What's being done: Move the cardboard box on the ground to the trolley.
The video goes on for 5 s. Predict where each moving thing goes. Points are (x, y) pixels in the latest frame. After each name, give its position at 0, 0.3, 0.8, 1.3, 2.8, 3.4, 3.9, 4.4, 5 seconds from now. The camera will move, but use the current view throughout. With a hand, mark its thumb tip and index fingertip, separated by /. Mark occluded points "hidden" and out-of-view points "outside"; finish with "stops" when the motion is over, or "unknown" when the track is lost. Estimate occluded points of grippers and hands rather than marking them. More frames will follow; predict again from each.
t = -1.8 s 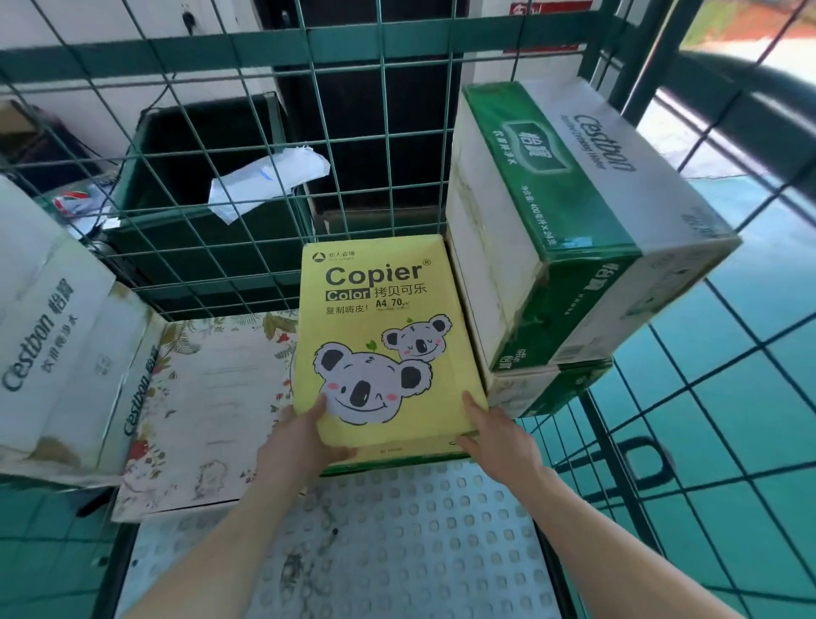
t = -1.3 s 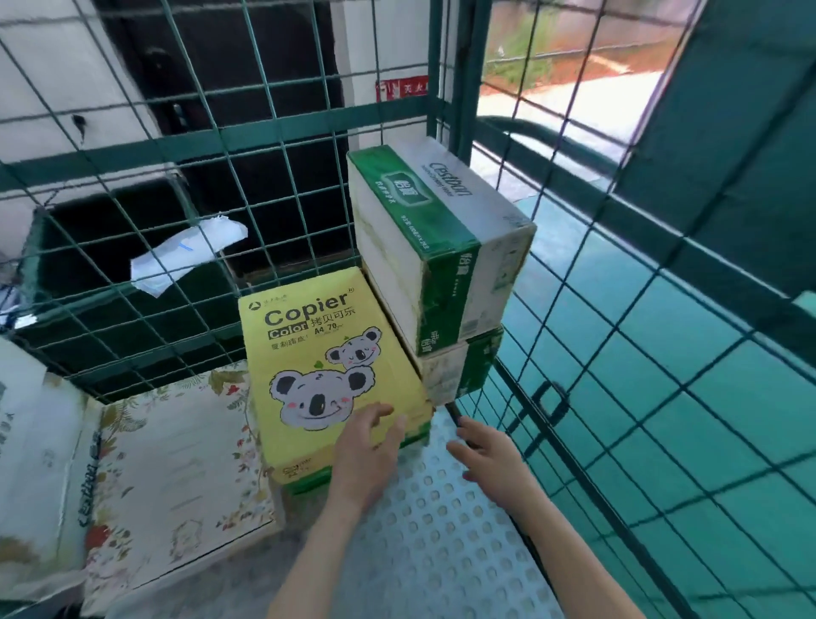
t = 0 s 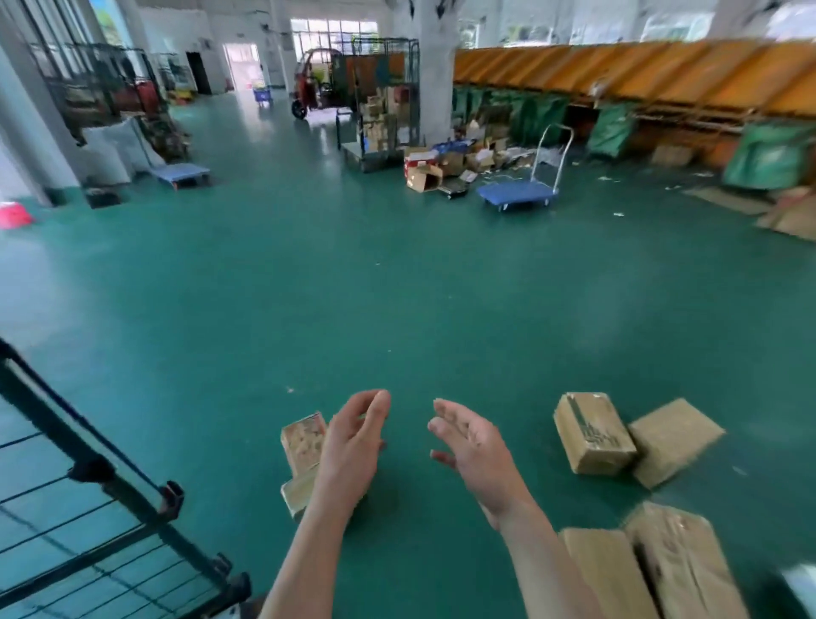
white and green Cestbon water carton: (801, 590) (801, 590) (801, 590) (801, 590) (801, 590) (801, 590) (801, 590) (801, 590) outside
left hand: (389, 389)/(399, 396) (544, 372)/(555, 381) (713, 397)/(728, 409) outside outside outside outside outside outside
right hand: (437, 421)/(439, 400) (591, 410)/(590, 394) (754, 460)/(751, 451) outside unknown

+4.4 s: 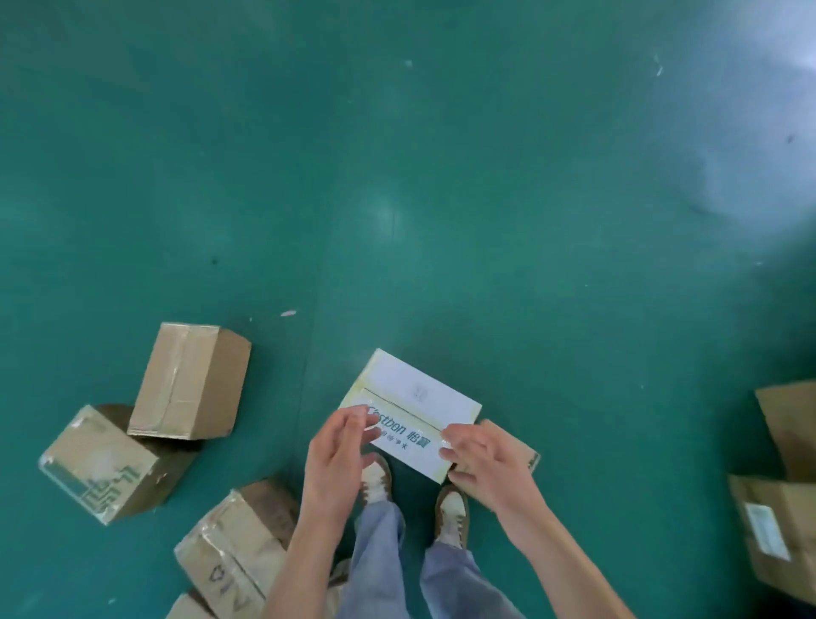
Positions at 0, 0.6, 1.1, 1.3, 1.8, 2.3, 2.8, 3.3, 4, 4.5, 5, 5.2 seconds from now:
white and green Cestbon water carton: (411, 413) (410, 414) (415, 423) (401, 427) (371, 391) (310, 422) outside outside hidden hidden hidden hidden
left hand: (362, 409)/(376, 411) (380, 384)/(375, 395) (369, 381)/(361, 383) (348, 383)/(336, 386) (279, 351)/(265, 379) (94, 488)/(128, 531) outside unknown
right hand: (455, 438)/(444, 434) (454, 438)/(450, 438) (454, 445)/(456, 443) (444, 438)/(441, 436) (430, 358)/(436, 369) (353, 332)/(378, 356) (17, 588)/(125, 564) unknown

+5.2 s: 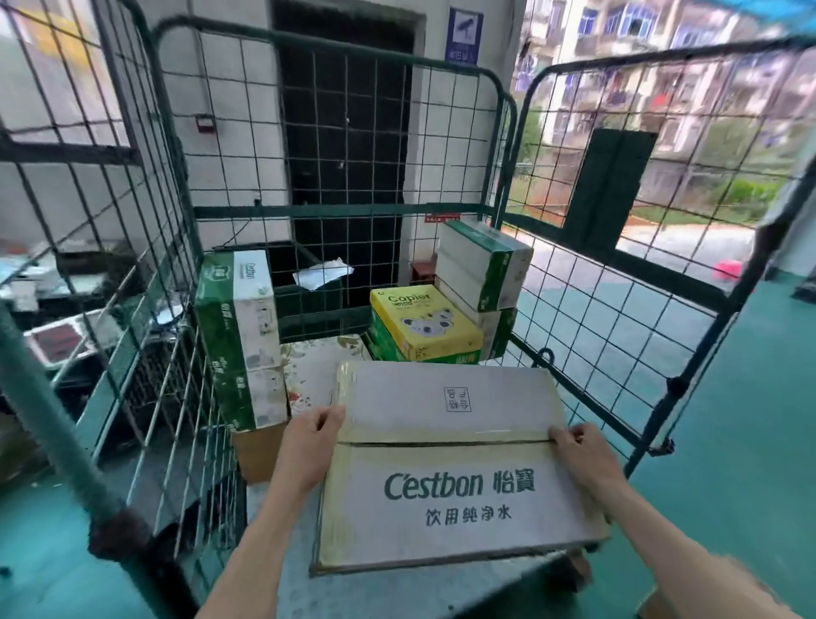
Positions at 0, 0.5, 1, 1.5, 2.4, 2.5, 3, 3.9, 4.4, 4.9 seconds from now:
white and green Cestbon water carton: (455, 462) (410, 386) (406, 343) (424, 313) (425, 301) (423, 300) (345, 314) (345, 347) (338, 340) (336, 328)
left hand: (339, 400)/(330, 432) (308, 345)/(328, 362) (339, 327)/(326, 344) (357, 313)/(365, 321) (373, 306)/(357, 314) (368, 309)/(357, 327) (300, 319)/(287, 311) (324, 362)/(304, 347) (339, 373)/(321, 348) (332, 361)/(318, 333)
right hand: (547, 421)/(560, 432) (488, 350)/(493, 353) (457, 314)/(460, 313) (459, 289)/(460, 287) (465, 281)/(487, 289) (461, 269)/(474, 285) (398, 317)/(407, 323) (381, 367)/(396, 349) (371, 362)/(374, 339) (372, 348)/(369, 327)

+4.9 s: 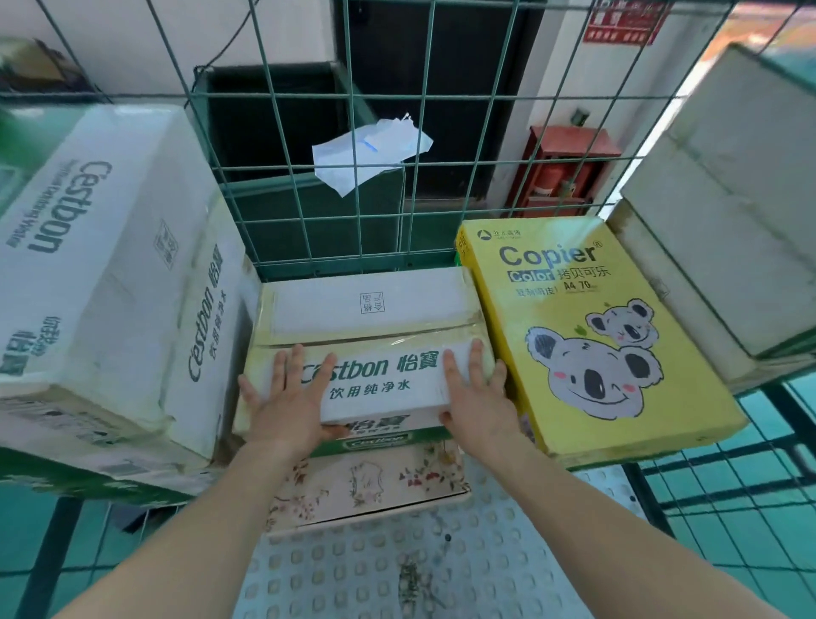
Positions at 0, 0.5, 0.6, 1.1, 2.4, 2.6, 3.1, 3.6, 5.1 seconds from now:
white and green Cestbon water carton: (367, 351) (363, 308) (362, 306) (357, 312) outside stops
left hand: (352, 428)/(327, 348) (347, 367)/(327, 299) (347, 366)/(326, 299) (364, 356)/(322, 312) unknown
right hand: (449, 405)/(449, 347) (436, 353)/(439, 298) (435, 353)/(438, 299) (436, 362)/(461, 301) unknown

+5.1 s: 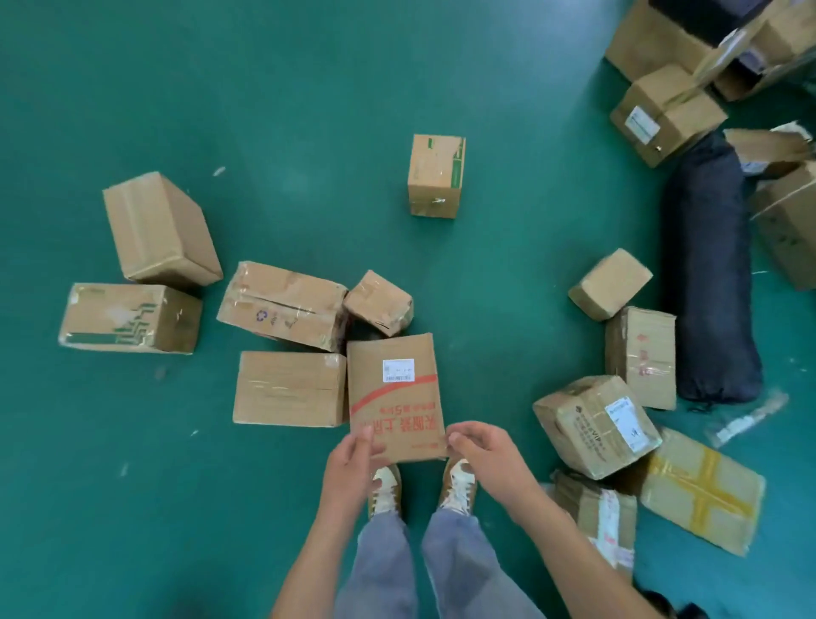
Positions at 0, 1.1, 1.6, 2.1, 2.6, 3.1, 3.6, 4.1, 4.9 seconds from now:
brown cardboard box with red stripe and lettering: (395, 396) (395, 397) (418, 400) (450, 436) (555, 548) outside outside hidden hidden
left hand: (368, 428)/(381, 435) (365, 434)/(357, 439) (377, 405)/(382, 416) (427, 449)/(430, 459) outside outside outside unknown
right hand: (453, 440)/(441, 439) (439, 434)/(440, 436) (470, 403)/(472, 424) (539, 478)/(550, 497) outside outside unknown

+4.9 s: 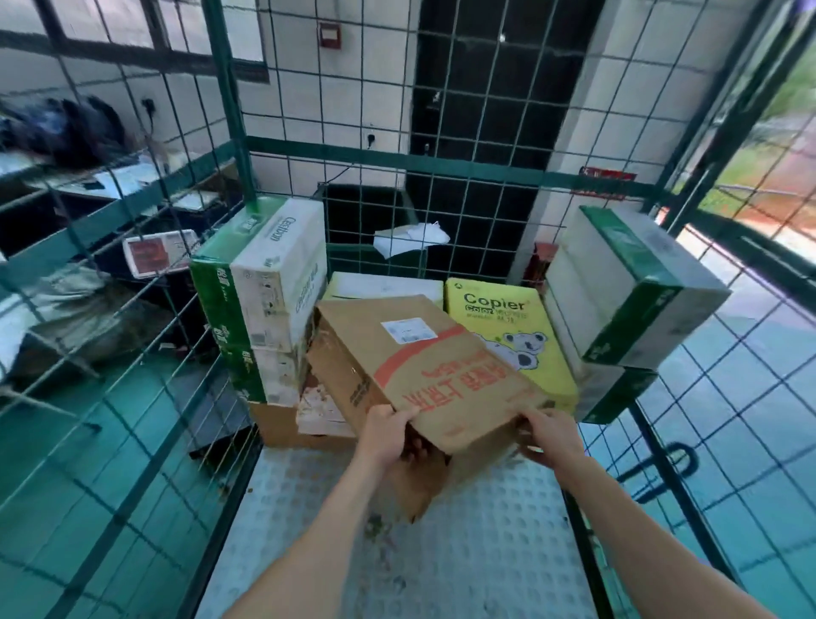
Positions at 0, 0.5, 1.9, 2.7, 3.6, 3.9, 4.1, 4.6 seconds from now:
brown cardboard box with red stripe and lettering: (421, 383) (480, 310) (378, 254) (372, 246) (492, 322) hidden hidden hidden
left hand: (415, 412)/(424, 420) (482, 357)/(476, 368) (341, 294)/(343, 290) (367, 290)/(372, 299) (723, 502)/(725, 525) outside unknown
right hand: (515, 410)/(523, 424) (520, 361)/(531, 372) (436, 288)/(437, 273) (436, 284)/(439, 279) (771, 605)/(751, 593) outside unknown

